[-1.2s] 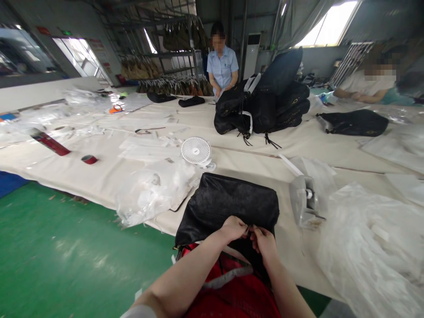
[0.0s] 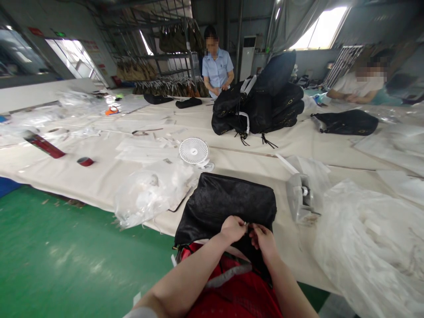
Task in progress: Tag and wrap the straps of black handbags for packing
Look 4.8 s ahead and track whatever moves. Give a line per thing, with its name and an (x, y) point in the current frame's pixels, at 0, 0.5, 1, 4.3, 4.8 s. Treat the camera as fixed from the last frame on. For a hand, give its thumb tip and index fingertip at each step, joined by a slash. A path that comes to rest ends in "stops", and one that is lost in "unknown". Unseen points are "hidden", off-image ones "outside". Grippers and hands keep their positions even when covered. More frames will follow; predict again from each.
left hand: (246, 227)/(247, 232) (243, 225)/(244, 228) (246, 236)/(247, 232) (248, 227)/(245, 232) (249, 226)/(245, 232)

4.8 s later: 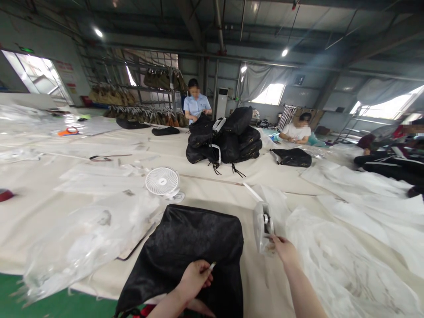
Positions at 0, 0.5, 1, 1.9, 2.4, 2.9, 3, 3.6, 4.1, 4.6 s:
black leather handbag: (191, 253) (193, 251) (195, 253) (196, 248) stops
small white paper wrap: (212, 266) (212, 267) (212, 269) (213, 271) (214, 270) (215, 271) (215, 271) (214, 271) (217, 279) (216, 275)
piece of clear tape: (272, 235) (272, 245) (266, 273) hidden hidden hidden hidden hidden hidden hidden
left hand: (217, 267)/(212, 275) (215, 268)/(212, 275) (209, 273)/(212, 275) (210, 273)/(214, 275) (209, 276)/(214, 276) (211, 278)/(211, 264) (213, 276)/(211, 276) (212, 274)/(216, 270) (205, 310)/(211, 309) (214, 282)/(214, 277)
right hand: (272, 235)/(271, 241) (272, 244)/(272, 246) (263, 261)/(266, 267) (212, 277)/(211, 280) (212, 274)/(215, 281) (216, 271)/(220, 280) (216, 271)/(221, 280) (213, 273)/(220, 284) (219, 272)/(217, 280) (216, 273)/(221, 287)

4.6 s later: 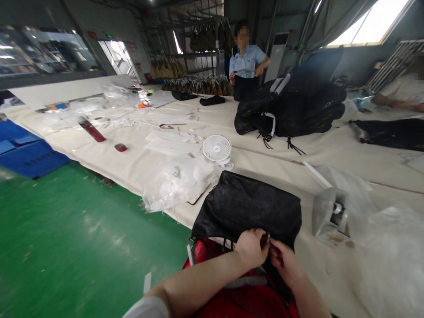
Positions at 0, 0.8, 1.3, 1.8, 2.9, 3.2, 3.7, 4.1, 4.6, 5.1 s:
small white paper wrap: (269, 239) (267, 236) (271, 242) (271, 246) (262, 234) (263, 233) (263, 231) (263, 229) (265, 230) hidden
left hand: (268, 244)/(266, 240) (264, 242)/(270, 241) (197, 211)/(196, 206) (187, 222)/(190, 223) (261, 228)/(258, 223) (262, 228)/(261, 229) (262, 229)/(260, 228) (261, 228)/(260, 226) (262, 230)/(261, 226) (261, 227)/(262, 219)
right hand: (269, 238)/(273, 250) (266, 234)/(269, 245) (276, 230)/(265, 240) (267, 236)/(265, 241) (263, 236)/(263, 236) (264, 237)/(262, 240) (265, 231)/(264, 235) (265, 230)/(264, 234) (269, 233)/(267, 232) (270, 235)/(269, 231)

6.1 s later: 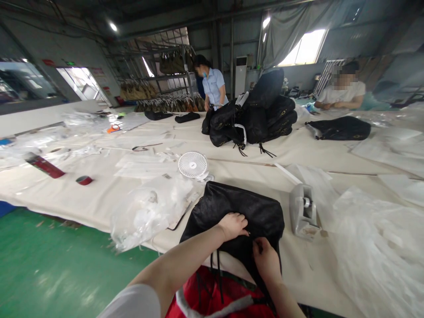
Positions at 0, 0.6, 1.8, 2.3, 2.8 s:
black leather handbag: (237, 219) (237, 225) (237, 224) (234, 193) (246, 220)
left hand: (248, 236)/(244, 227) (243, 255)/(230, 217) (188, 236)/(183, 235) (256, 230)/(257, 202) outside
right hand: (255, 243)/(254, 244) (252, 238)/(247, 240) (255, 259)/(257, 241) unknown

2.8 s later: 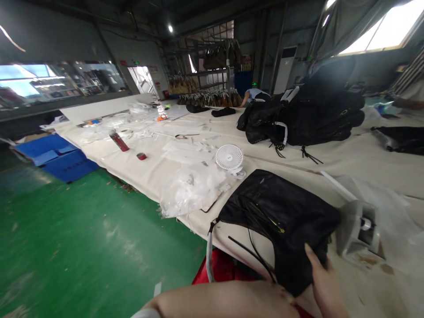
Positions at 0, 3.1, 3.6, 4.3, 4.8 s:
black leather handbag: (282, 221) (272, 201) stops
long white paper strip: hidden (189, 188) (218, 231) (249, 274) (243, 249)
left hand: outside (188, 187)/(192, 182) (212, 226)/(215, 232) (261, 249)/(250, 254) (251, 240)/(250, 244)

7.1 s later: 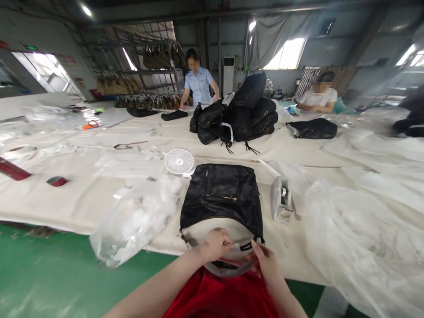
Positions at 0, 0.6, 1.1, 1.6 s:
long white paper strip: (232, 254) (233, 255) (246, 248) (247, 248)
left hand: (235, 244)/(234, 250) (242, 245)/(239, 250) (251, 238)/(249, 243) (252, 237)/(250, 245)
right hand: (250, 239)/(249, 249) (252, 249)/(246, 250) (263, 238)/(264, 230) (263, 238)/(263, 233)

